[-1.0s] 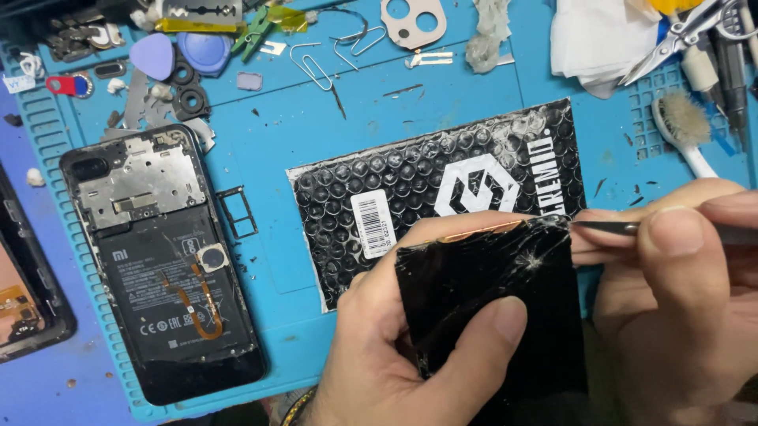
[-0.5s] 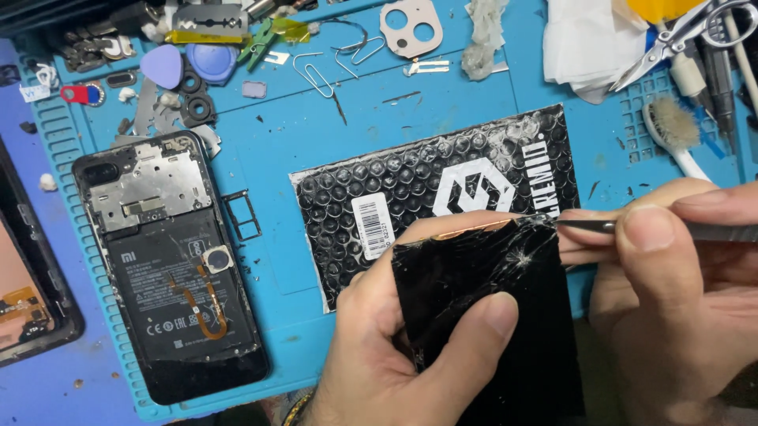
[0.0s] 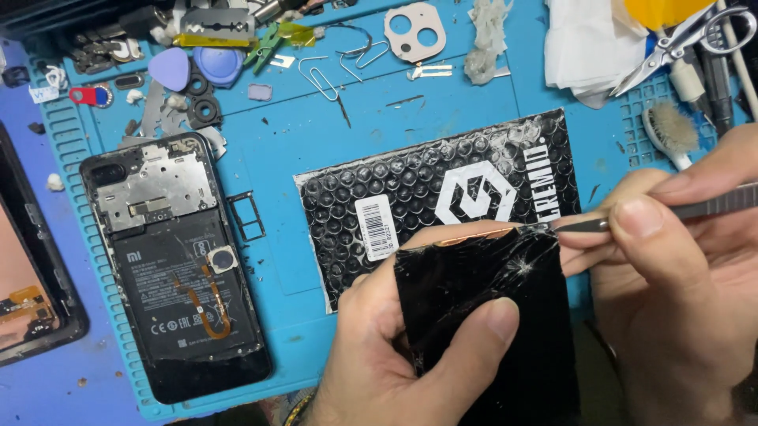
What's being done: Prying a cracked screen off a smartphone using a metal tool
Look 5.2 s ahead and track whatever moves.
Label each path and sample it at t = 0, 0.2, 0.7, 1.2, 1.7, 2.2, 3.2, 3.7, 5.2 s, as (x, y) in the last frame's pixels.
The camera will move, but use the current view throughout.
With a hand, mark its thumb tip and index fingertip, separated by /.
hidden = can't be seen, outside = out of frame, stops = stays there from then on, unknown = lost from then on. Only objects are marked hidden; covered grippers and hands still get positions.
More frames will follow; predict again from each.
cracked black phone screen: (489, 324) (493, 327) (491, 326) (492, 328) (493, 331) (498, 335) (495, 331) (496, 331) (484, 342)
thin metal scalpel tool: (669, 213) (670, 219) (675, 219) (685, 229) (683, 235) (690, 224) (691, 225) (688, 231) (694, 231)
left hand: (508, 303)/(517, 241) (509, 307)/(524, 244) (510, 306)/(524, 250) (511, 304)/(524, 244) (513, 314)/(525, 250) (520, 316)/(533, 257) (519, 310)/(527, 249) (518, 313)/(525, 247) (507, 308)/(535, 244)
right hand: (633, 201)/(669, 187) (629, 210)/(675, 192) (634, 211)/(670, 188) (656, 214)/(644, 227) (648, 224)/(694, 209) (643, 214)/(684, 193) (657, 209)/(697, 195) (655, 218)/(694, 205) (635, 236)/(687, 217)

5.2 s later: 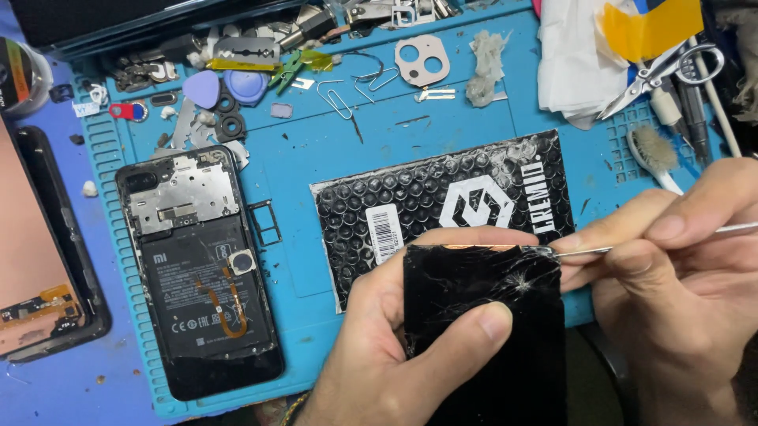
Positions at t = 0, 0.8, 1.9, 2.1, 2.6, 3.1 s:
cracked black phone screen: (486, 336) (475, 303) (488, 379) (485, 370) (483, 359) (487, 346)
thin metal scalpel tool: (669, 239) (583, 272) (673, 283) (674, 328) (591, 299) (562, 243)
left hand: (505, 303)/(530, 250) (515, 307)/(520, 248) (495, 323)/(504, 248) (494, 316)/(503, 243) (489, 316)/(508, 240) (499, 314)/(509, 231)
right hand: (618, 244)/(664, 228) (596, 295)/(544, 244) (578, 235)/(577, 183) (577, 238)/(564, 207) (546, 250)/(541, 225) (578, 233)/(568, 216)

